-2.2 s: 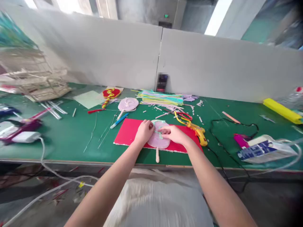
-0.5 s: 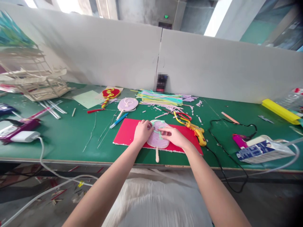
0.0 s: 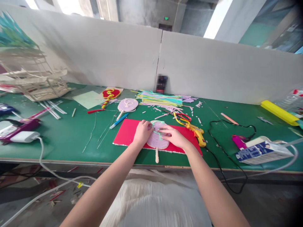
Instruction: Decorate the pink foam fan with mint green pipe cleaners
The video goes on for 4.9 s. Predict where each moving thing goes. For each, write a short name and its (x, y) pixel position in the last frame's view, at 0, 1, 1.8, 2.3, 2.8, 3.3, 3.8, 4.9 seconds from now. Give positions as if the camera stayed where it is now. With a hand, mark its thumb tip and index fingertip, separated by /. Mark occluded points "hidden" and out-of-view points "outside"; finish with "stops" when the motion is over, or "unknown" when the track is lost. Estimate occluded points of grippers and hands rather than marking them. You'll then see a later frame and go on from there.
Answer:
left hand: (153, 128)/(152, 126) (154, 133)/(156, 131) (154, 133)/(156, 129) (153, 133)/(156, 128) (155, 135)/(159, 129) (155, 136)/(159, 130) (151, 134)/(159, 130) (152, 135)/(159, 129)
right hand: (162, 137)/(157, 132) (163, 136)/(163, 136) (162, 132)/(163, 132) (161, 129)/(161, 128) (162, 132)/(161, 132) (163, 135)/(160, 133) (164, 136)/(160, 134) (160, 134)/(162, 136)

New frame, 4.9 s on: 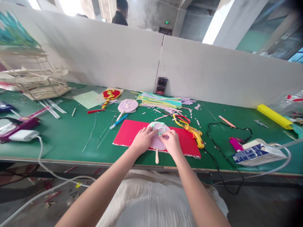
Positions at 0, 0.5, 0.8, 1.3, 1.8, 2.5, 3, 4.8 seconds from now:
left hand: (151, 136)/(158, 130) (152, 137)/(160, 129) (152, 137)/(161, 130) (154, 137)/(160, 132) (154, 136)/(159, 132) (159, 137)/(159, 133) (155, 136)/(159, 132) (160, 141)/(162, 139)
right hand: (160, 135)/(161, 137) (160, 137)/(161, 138) (159, 138)/(160, 139) (159, 138)/(160, 139) (162, 136)/(161, 139) (167, 137)/(167, 139) (163, 137)/(163, 139) (194, 133)/(199, 138)

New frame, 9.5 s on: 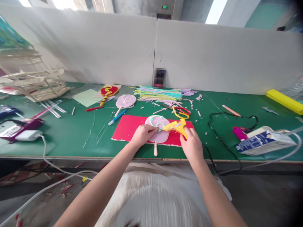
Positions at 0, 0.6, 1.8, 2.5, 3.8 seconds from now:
yellow hot glue gun: (179, 126) (181, 127) (180, 126) (179, 127) (186, 127)
right hand: (183, 135)/(182, 127) (185, 136)/(183, 129) (181, 135)/(183, 128) (181, 135)/(182, 128) (189, 137)/(189, 129)

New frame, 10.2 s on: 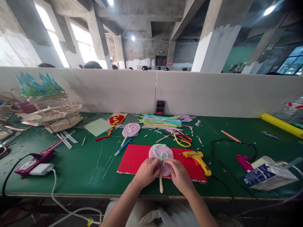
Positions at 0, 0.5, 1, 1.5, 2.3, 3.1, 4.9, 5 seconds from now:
pink round fan with wooden handle: (161, 160) (161, 160) (162, 160) (162, 161) (161, 160) (162, 160) (161, 147) (161, 148)
mint green pipe cleaner: (162, 157) (163, 157) (164, 157) (164, 158) (164, 158) (164, 157) (162, 146) (163, 147)
yellow hot glue gun: (198, 158) (198, 158) (198, 158) (198, 158) (198, 158) (199, 158) (205, 153) (205, 153)
left hand: (158, 169)/(162, 166) (157, 165)/(162, 163) (158, 165)/(162, 162) (155, 169)/(161, 163) (156, 167)/(163, 162) (148, 156)/(148, 162) (154, 151)/(154, 146) (156, 152)/(157, 148)
right hand: (173, 168)/(165, 163) (174, 167)/(165, 163) (175, 168)/(166, 163) (176, 168)/(166, 162) (178, 164)/(173, 159) (196, 160)/(201, 156) unknown

